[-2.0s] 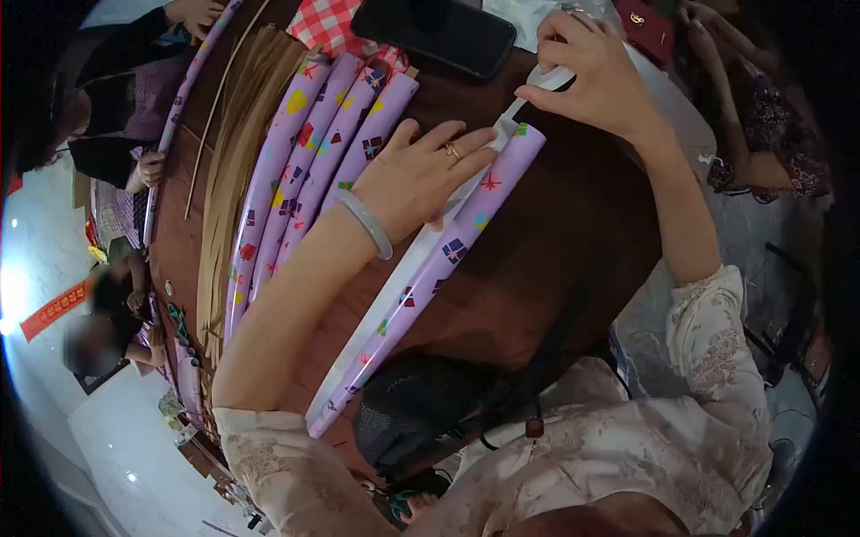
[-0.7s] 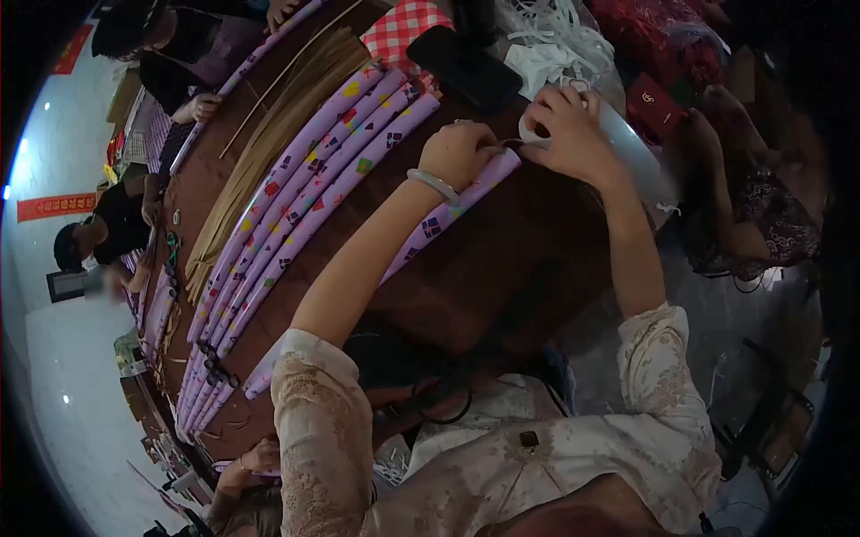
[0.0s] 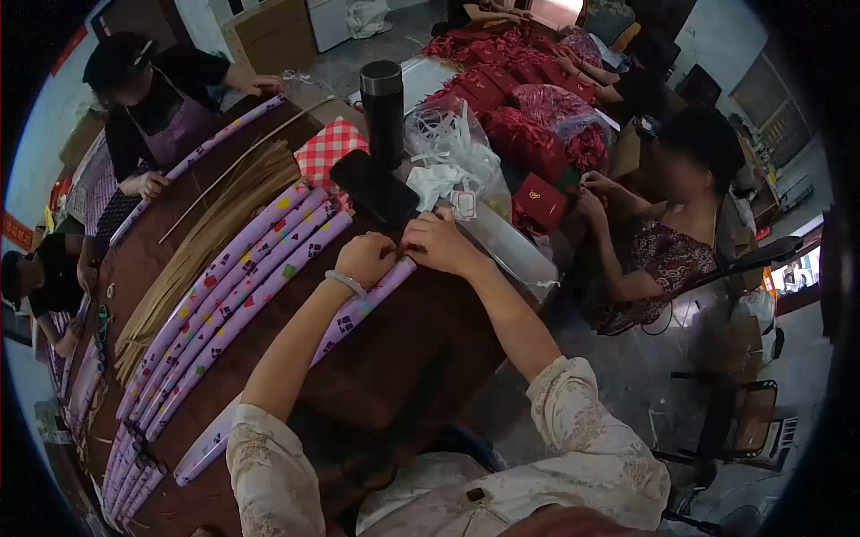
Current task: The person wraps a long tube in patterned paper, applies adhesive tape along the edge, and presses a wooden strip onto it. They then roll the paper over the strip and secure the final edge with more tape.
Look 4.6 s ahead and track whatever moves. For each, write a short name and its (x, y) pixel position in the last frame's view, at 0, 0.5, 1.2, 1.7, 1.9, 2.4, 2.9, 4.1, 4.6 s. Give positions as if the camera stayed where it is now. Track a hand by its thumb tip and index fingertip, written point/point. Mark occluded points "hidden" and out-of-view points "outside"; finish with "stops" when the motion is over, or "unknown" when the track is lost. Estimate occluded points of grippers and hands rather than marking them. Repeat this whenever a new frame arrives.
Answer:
tube wrapped in purple patterned paper: (320, 349) (318, 348) (262, 389) (256, 401) (255, 400) (259, 396) (256, 397) (205, 488) (223, 430)
left hand: (393, 255)/(391, 251) (390, 251)/(390, 248) (392, 247)/(392, 245) (393, 244)/(391, 242) (396, 248)/(391, 247) (400, 253)/(395, 246) (398, 254)/(393, 244) outside (172, 487)/(158, 481)
right hand: (411, 253)/(409, 248) (408, 254)/(405, 250) (414, 249)/(405, 244) (408, 244)/(403, 240) (408, 245)/(403, 239) (409, 243)/(405, 239) (410, 241)/(403, 233) (435, 179)/(433, 166) (265, 300)/(264, 287)

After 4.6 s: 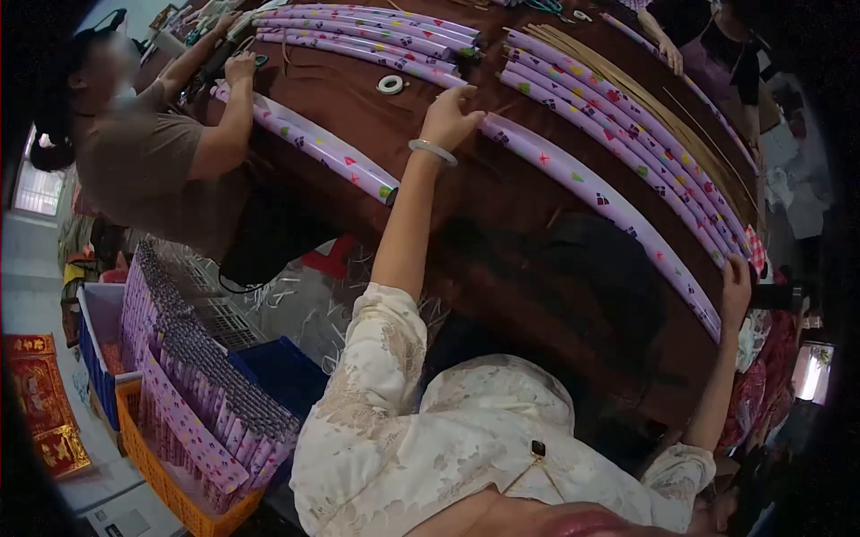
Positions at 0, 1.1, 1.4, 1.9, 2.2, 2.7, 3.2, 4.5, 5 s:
tube wrapped in purple patterned paper: (615, 208) (572, 182) (570, 183) (569, 181) (567, 181) (566, 180) (576, 183) (612, 202) (623, 217)
long white tape backing strip: hidden hidden hidden hidden hidden hidden (509, 118) (681, 273) (684, 276)
left hand: (479, 112)/(473, 89) (495, 111)/(492, 101) (491, 109)/(490, 96) (494, 111)/(492, 97) (494, 111)/(493, 97) (490, 109)/(492, 95) (497, 111)/(492, 96) (518, 103)/(516, 88) (569, 190)/(576, 173)
right hand: (730, 263)/(730, 257) (501, 116)/(506, 113) (506, 107)/(508, 103) (502, 109)/(508, 108) (497, 110)/(510, 109) (498, 111)/(510, 109) (520, 120)/(529, 120) (730, 340)/(726, 323) (721, 342)/(721, 330)

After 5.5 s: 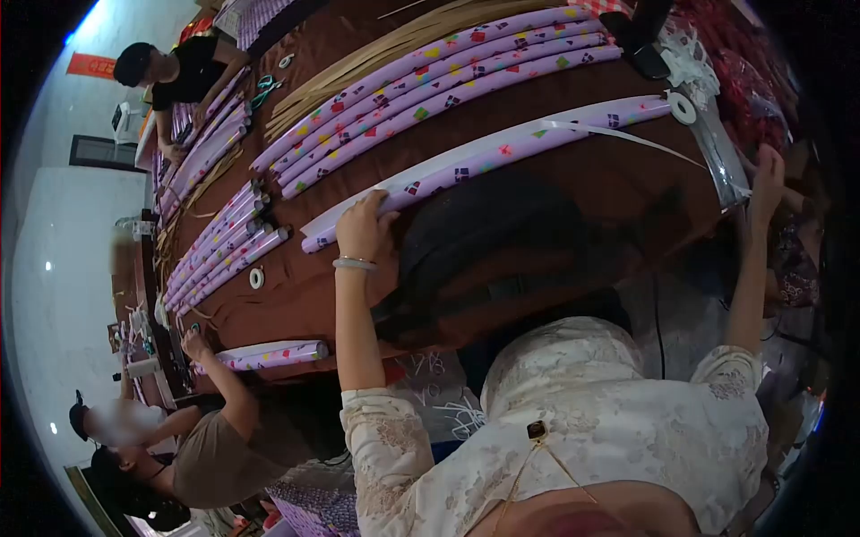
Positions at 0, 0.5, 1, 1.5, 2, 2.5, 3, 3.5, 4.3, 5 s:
tube wrapped in purple patterned paper: (464, 166) (483, 155) (509, 146) (505, 151) (499, 152) (481, 145) (485, 148) (502, 144) (501, 142) (455, 144)
white tape roll: (681, 107) (681, 107) (681, 107) (681, 107) (681, 107) (681, 107) (681, 107) (681, 107) (669, 114) (390, 241)
long white tape backing strip: (632, 138) (647, 152) (736, 83) (692, 31) hidden hidden hidden hidden hidden hidden
left hand: (395, 214)/(383, 195) (395, 215)/(382, 196) (396, 216)/(385, 195) (394, 215)/(384, 196) (393, 213)/(380, 197) (393, 209)/(378, 194) (395, 212)/(383, 201) (395, 212)/(385, 194) (394, 213)/(383, 193) (348, 273)/(350, 256)
right hand: (760, 151)/(755, 147) (573, 132)/(576, 119) (773, 80)/(762, 76) (689, 42)/(686, 36) (621, 118)/(616, 100) (603, 119)/(595, 99) (610, 120)/(598, 98) (673, 119)/(681, 100) (684, 128)/(671, 110) (418, 247)/(410, 236)

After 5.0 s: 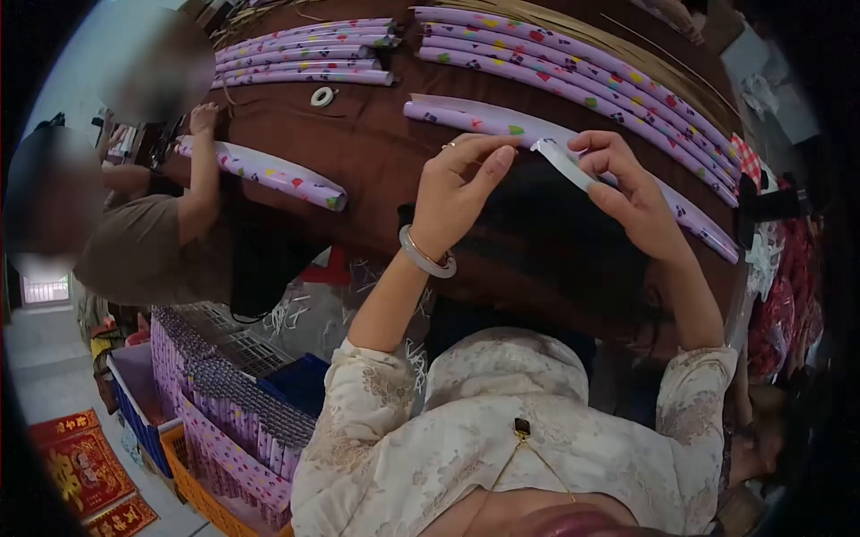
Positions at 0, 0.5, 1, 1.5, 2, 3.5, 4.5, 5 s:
white tape roll: (568, 165) (456, 170) (417, 181) (426, 212) (408, 249) (437, 230) (463, 212) (469, 215)
left hand: (509, 155)/(512, 144) (411, 174)/(420, 164) (363, 192)/(359, 185) (357, 218)/(356, 208) (342, 258)/(340, 252) (305, 237)/(310, 229) (300, 208)/(298, 212) (308, 216)/(308, 212)
right hand: (595, 191)/(586, 177) (475, 189)/(472, 173) (434, 191)/(432, 183) (440, 214)/(445, 213) (422, 250)/(428, 251) (450, 232)/(451, 231) (485, 212)/(482, 214) (484, 211)/(483, 214)

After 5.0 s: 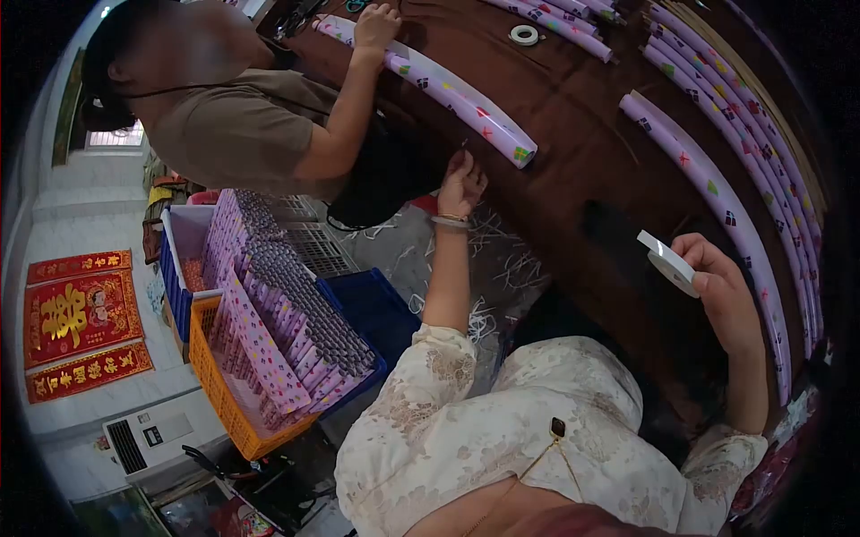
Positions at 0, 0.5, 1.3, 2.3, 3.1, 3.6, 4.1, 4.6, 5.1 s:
tube wrapped in purple patterned paper: (728, 208) (728, 208) (728, 208) (722, 223) (737, 237) (730, 240) (727, 239) (727, 236) (725, 230)
white tape roll: (675, 271) (669, 264) (709, 246) (696, 144) (699, 157) (712, 161) (715, 171) stops
left hand: (464, 152)/(462, 146) (526, 185)/(526, 175) (645, 179)/(637, 175) (637, 94)/(625, 89) (638, 94)/(626, 89) (637, 91)/(626, 91) (636, 92)/(627, 93) (637, 92)/(633, 91) (638, 92)/(633, 90)
right hand: (696, 285)/(686, 278) (689, 276)/(683, 274) (722, 201)/(685, 217) (691, 136)/(699, 167) (686, 144)/(694, 170) (697, 142)/(702, 168) (705, 158)/(708, 170) (706, 157)/(715, 174) (707, 157)/(717, 173)

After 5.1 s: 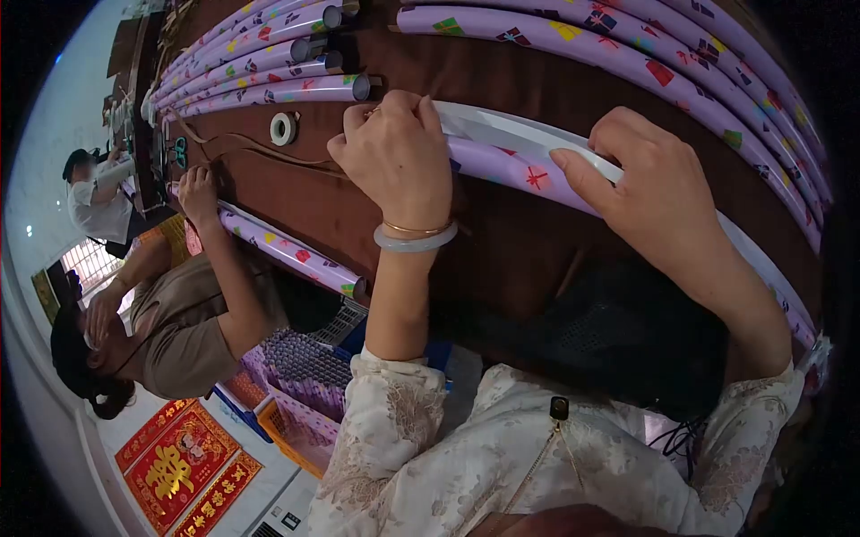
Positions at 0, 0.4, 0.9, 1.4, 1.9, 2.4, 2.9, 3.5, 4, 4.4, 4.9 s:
tube wrapped in purple patterned paper: (658, 217) (662, 216) (664, 216) (663, 221) (669, 225) (662, 220) (664, 219) (674, 226) (668, 218) (662, 217) (667, 231)
left hand: (422, 104)/(413, 107) (424, 103)/(413, 107) (425, 107)/(414, 108) (425, 107)/(409, 112) (426, 107)/(411, 115) (425, 104)/(413, 114) (424, 106)/(407, 111) (424, 106)/(419, 93) (423, 105)/(427, 90) (425, 105)/(470, 95) (423, 109)/(480, 92)
right hand: (568, 161)/(606, 158) (575, 155)/(617, 155) (578, 161)/(624, 161) (576, 163)/(623, 158) (585, 165)/(631, 164) (576, 166)/(626, 163) (589, 143)/(629, 152) (596, 149)/(633, 156) (590, 147)/(629, 153) (591, 150)/(629, 157) (594, 153)/(630, 164)

